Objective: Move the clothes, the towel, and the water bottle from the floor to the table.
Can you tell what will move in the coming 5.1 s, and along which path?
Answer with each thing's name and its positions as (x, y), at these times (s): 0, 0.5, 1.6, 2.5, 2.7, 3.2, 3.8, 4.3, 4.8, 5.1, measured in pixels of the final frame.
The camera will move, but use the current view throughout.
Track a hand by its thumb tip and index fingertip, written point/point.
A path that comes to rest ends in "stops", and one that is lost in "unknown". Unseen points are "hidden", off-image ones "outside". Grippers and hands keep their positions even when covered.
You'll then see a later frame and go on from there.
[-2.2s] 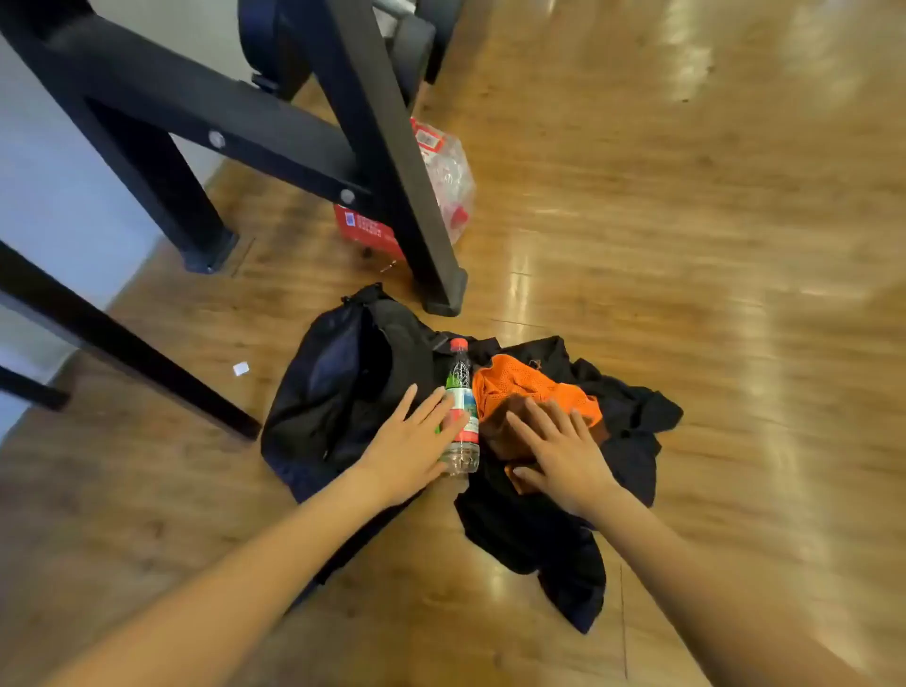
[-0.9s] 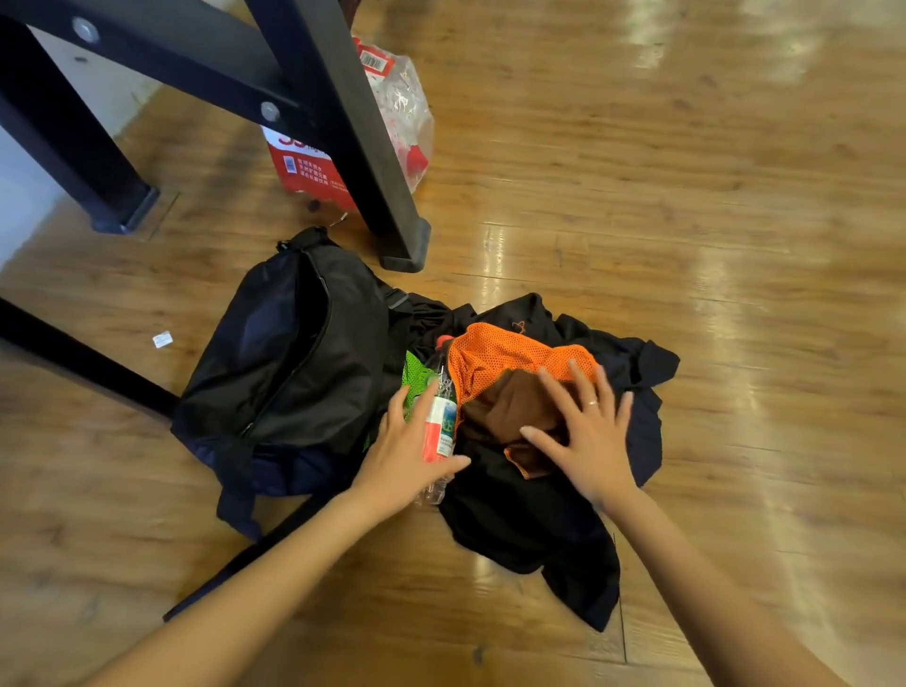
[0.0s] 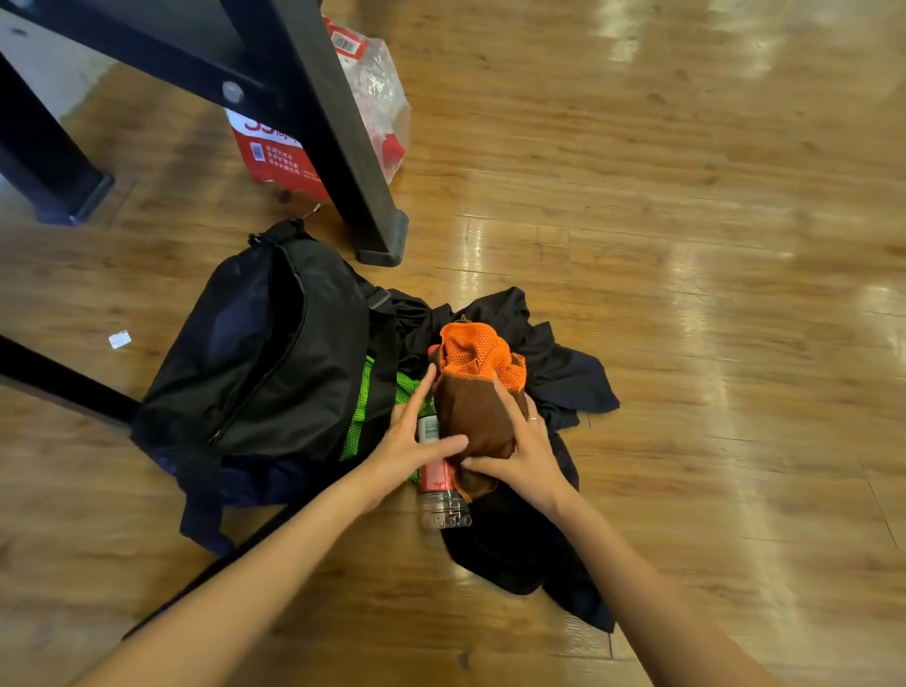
bundle of orange-brown towel and dark clothes: (488, 418) (492, 416) (499, 152) hidden hidden hidden hidden hidden hidden hidden
left hand: (478, 435)/(438, 359) (461, 434)/(465, 379) (444, 249)/(461, 6) unknown
right hand: (455, 457)/(494, 371) (464, 436)/(487, 367) (441, 209)/(492, 42) unknown

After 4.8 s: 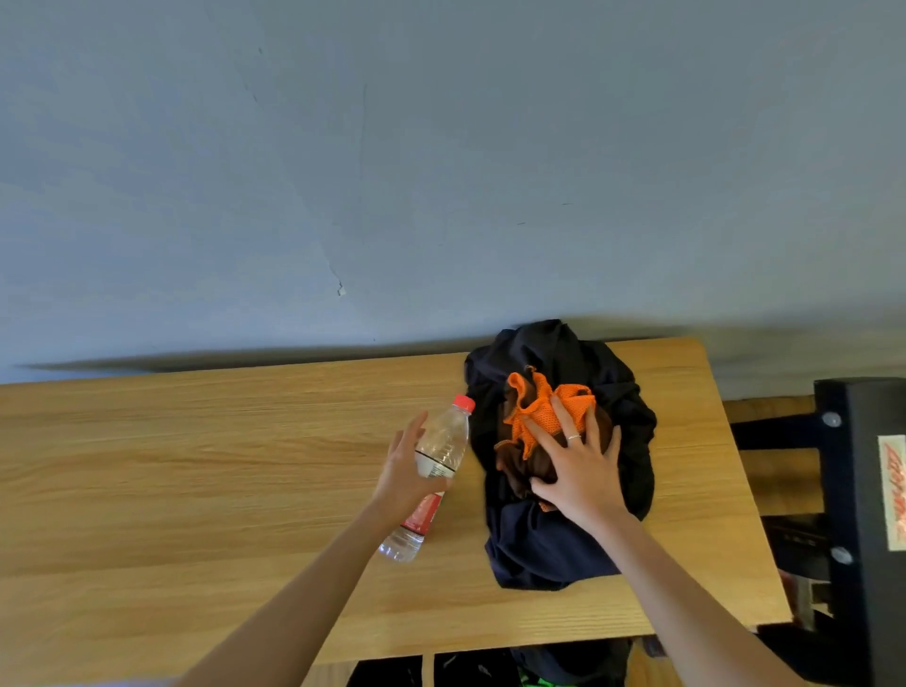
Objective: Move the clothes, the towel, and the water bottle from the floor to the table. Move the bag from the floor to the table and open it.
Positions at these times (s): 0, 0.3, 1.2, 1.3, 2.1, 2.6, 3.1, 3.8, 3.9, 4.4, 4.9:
clear water bottle with red cap: (432, 477) (459, 475) (528, 329) (538, 325) stops
bundle of orange-brown towel and dark clothes: (555, 446) (628, 445) (622, 439) (622, 439) (613, 441) (595, 421) stops
left hand: (450, 482)/(428, 411) (480, 480)/(461, 420) (548, 348)/(519, 299) (558, 342)/(532, 293) (594, 492)/(593, 425) (570, 549)/(585, 500) outside (520, 678)/(549, 655) (525, 673)/(553, 651) (540, 672)/(571, 670) (565, 659)/(589, 664)
right hand: (527, 482)/(526, 415) (589, 471)/(594, 401) (532, 322)/(540, 292) (544, 317)/(555, 290) (597, 435)/(627, 383) (602, 519)/(626, 472) outside outside outside outside/(566, 680) outside

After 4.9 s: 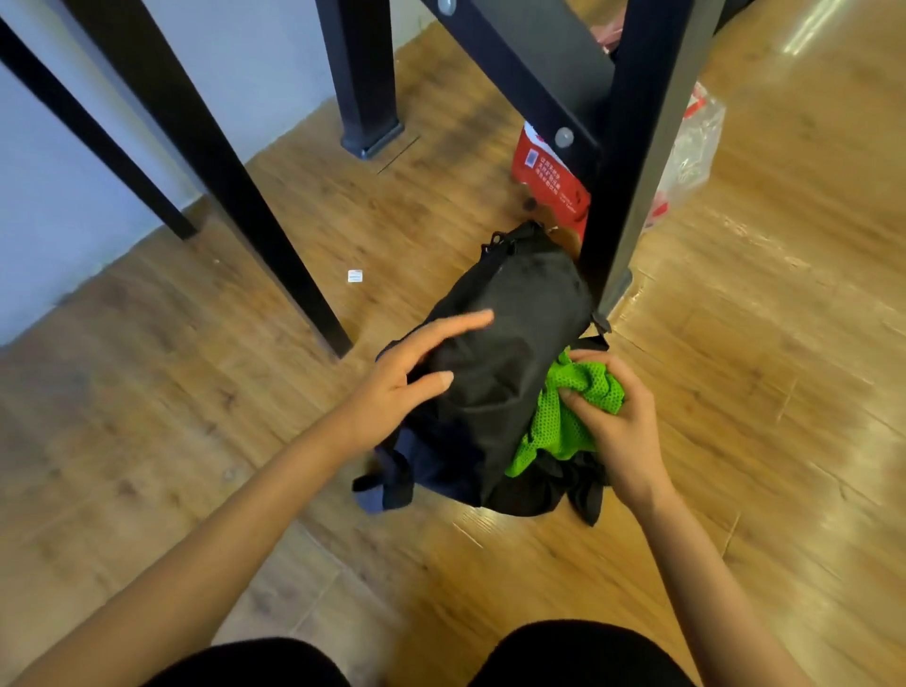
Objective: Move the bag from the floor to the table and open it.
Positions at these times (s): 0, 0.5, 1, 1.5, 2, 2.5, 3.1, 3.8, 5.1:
black duffel bag: (481, 375) (526, 97) hidden hidden hidden hidden hidden hidden hidden
green mesh towel: (566, 411) (776, 257) hidden hidden hidden hidden hidden hidden hidden
black shorts: (555, 486) hidden hidden (539, 442) (539, 442) (539, 442) (539, 442) (539, 442) hidden
right hand: (555, 392)/(562, 365) (866, 5)/outside unknown

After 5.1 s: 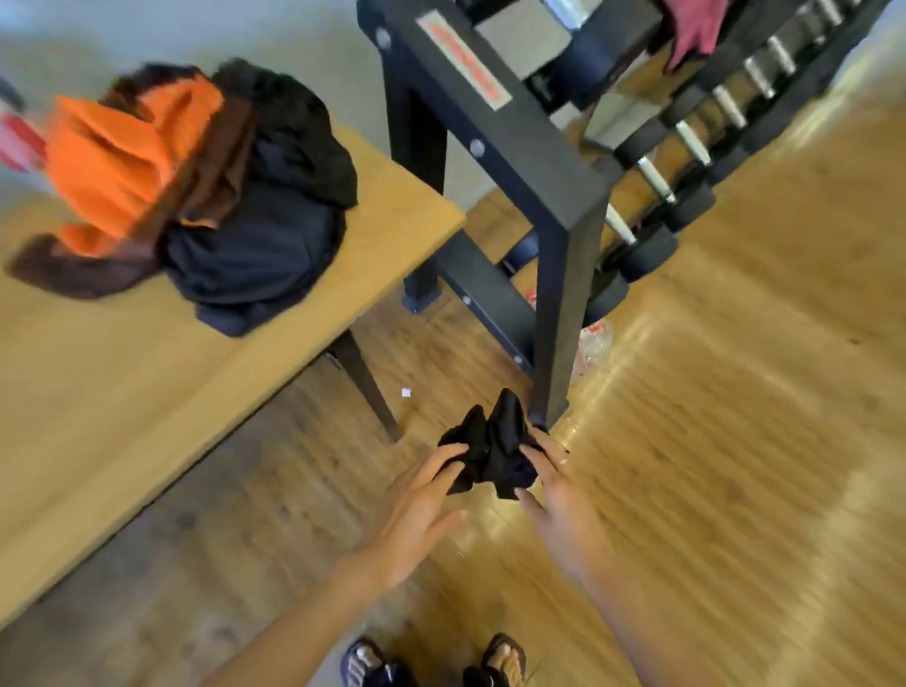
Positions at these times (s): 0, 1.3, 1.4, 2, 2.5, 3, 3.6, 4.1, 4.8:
green mesh towel: outside outside outside outside outside outside (167, 185) stops
black shorts: (493, 448) (254, 283) (263, 306) (341, 269) stops
left hand: (474, 506)/(469, 460) (45, 215)/(63, 130) (49, 253)/(78, 176) outside outside outside outside outside unknown
right hand: (514, 486)/(515, 440) (178, 154)/(141, 121) (199, 189)/(164, 155) outside outside outside outside outside outside

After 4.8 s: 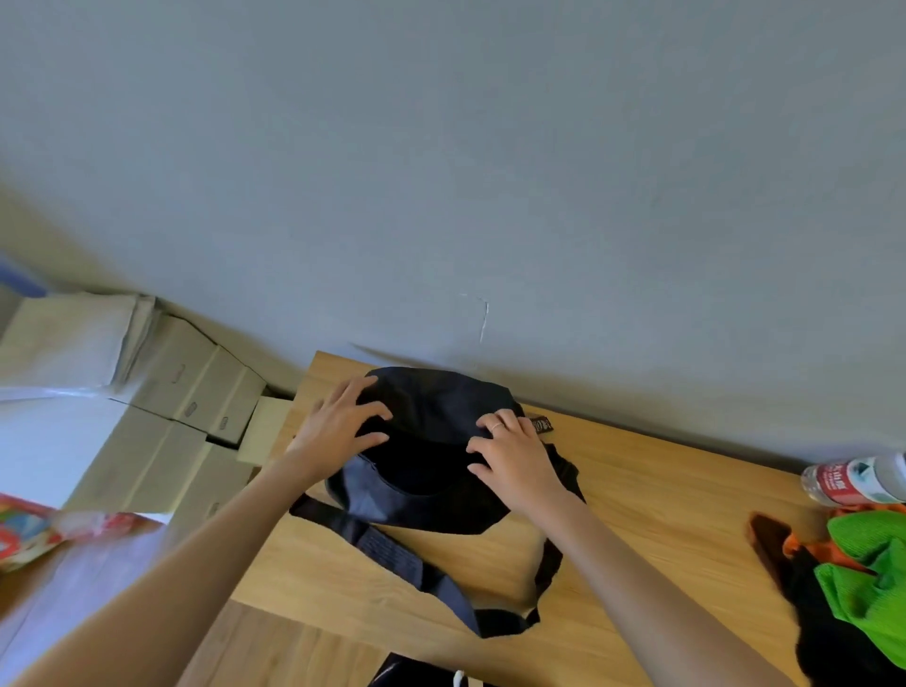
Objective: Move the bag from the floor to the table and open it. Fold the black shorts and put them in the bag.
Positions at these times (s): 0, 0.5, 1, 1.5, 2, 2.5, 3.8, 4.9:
black duffel bag: (428, 450) (426, 472) (421, 468) (388, 437) (376, 428) (378, 423) (364, 404) (364, 404)
left hand: (386, 432)/(391, 409) (384, 498)/(383, 422) (369, 482)/(372, 407) (322, 430)/(335, 359) (345, 456)/(368, 415) (329, 595)/(372, 546) (472, 459)/(497, 411) outside
right hand: (467, 457)/(464, 439) (483, 485)/(474, 427) (460, 480)/(467, 416) (404, 446)/(422, 389) (408, 443)/(410, 398) (401, 462)/(407, 426) (513, 454)/(532, 407) outside

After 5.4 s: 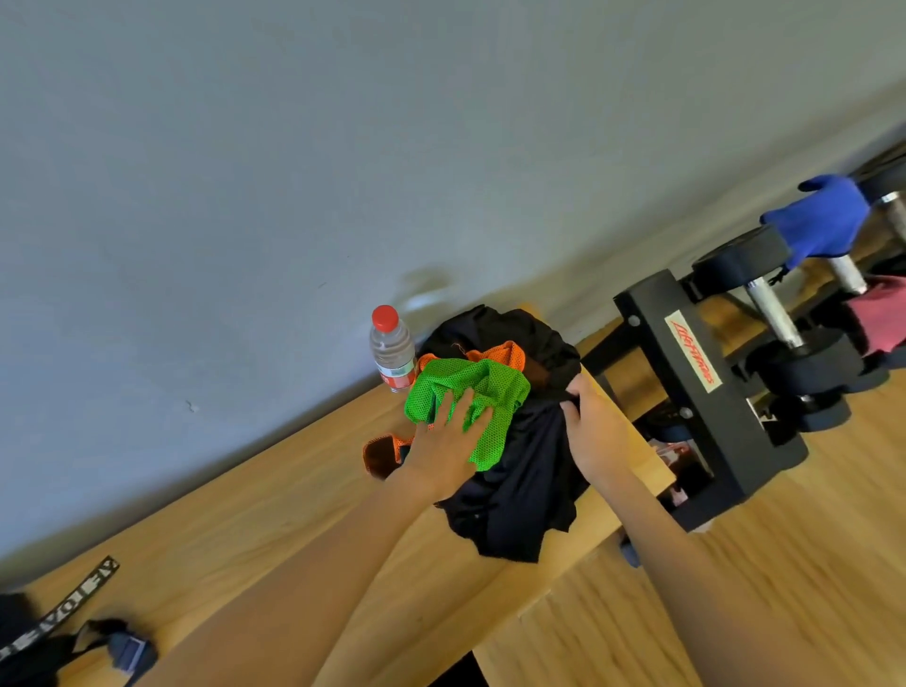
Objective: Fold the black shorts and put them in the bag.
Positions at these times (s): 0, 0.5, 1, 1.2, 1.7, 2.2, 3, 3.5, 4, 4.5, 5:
green mesh towel: (470, 401) (412, 460) stops
black shorts: (521, 482) (535, 433) (423, 392) (306, 415) (209, 524) (286, 582) (303, 574) (315, 590) (316, 598) (303, 606) (269, 572)
left hand: (473, 463)/(488, 402) (544, 400)/(527, 365) (393, 402)/(396, 410) (200, 421)/(192, 468) (64, 593)/(76, 598) (190, 673)/(204, 649) outside outside outside outside outside/(49, 664)
right hand: (565, 399)/(568, 397) (532, 299)/(533, 301) (412, 172)/(441, 209) (241, 145)/(302, 202) (194, 475)/(207, 492) (341, 547)/(336, 549) (362, 677)/(341, 660) outside (381, 576)/(397, 543) (383, 544)/(385, 553) (356, 507)/(347, 480)

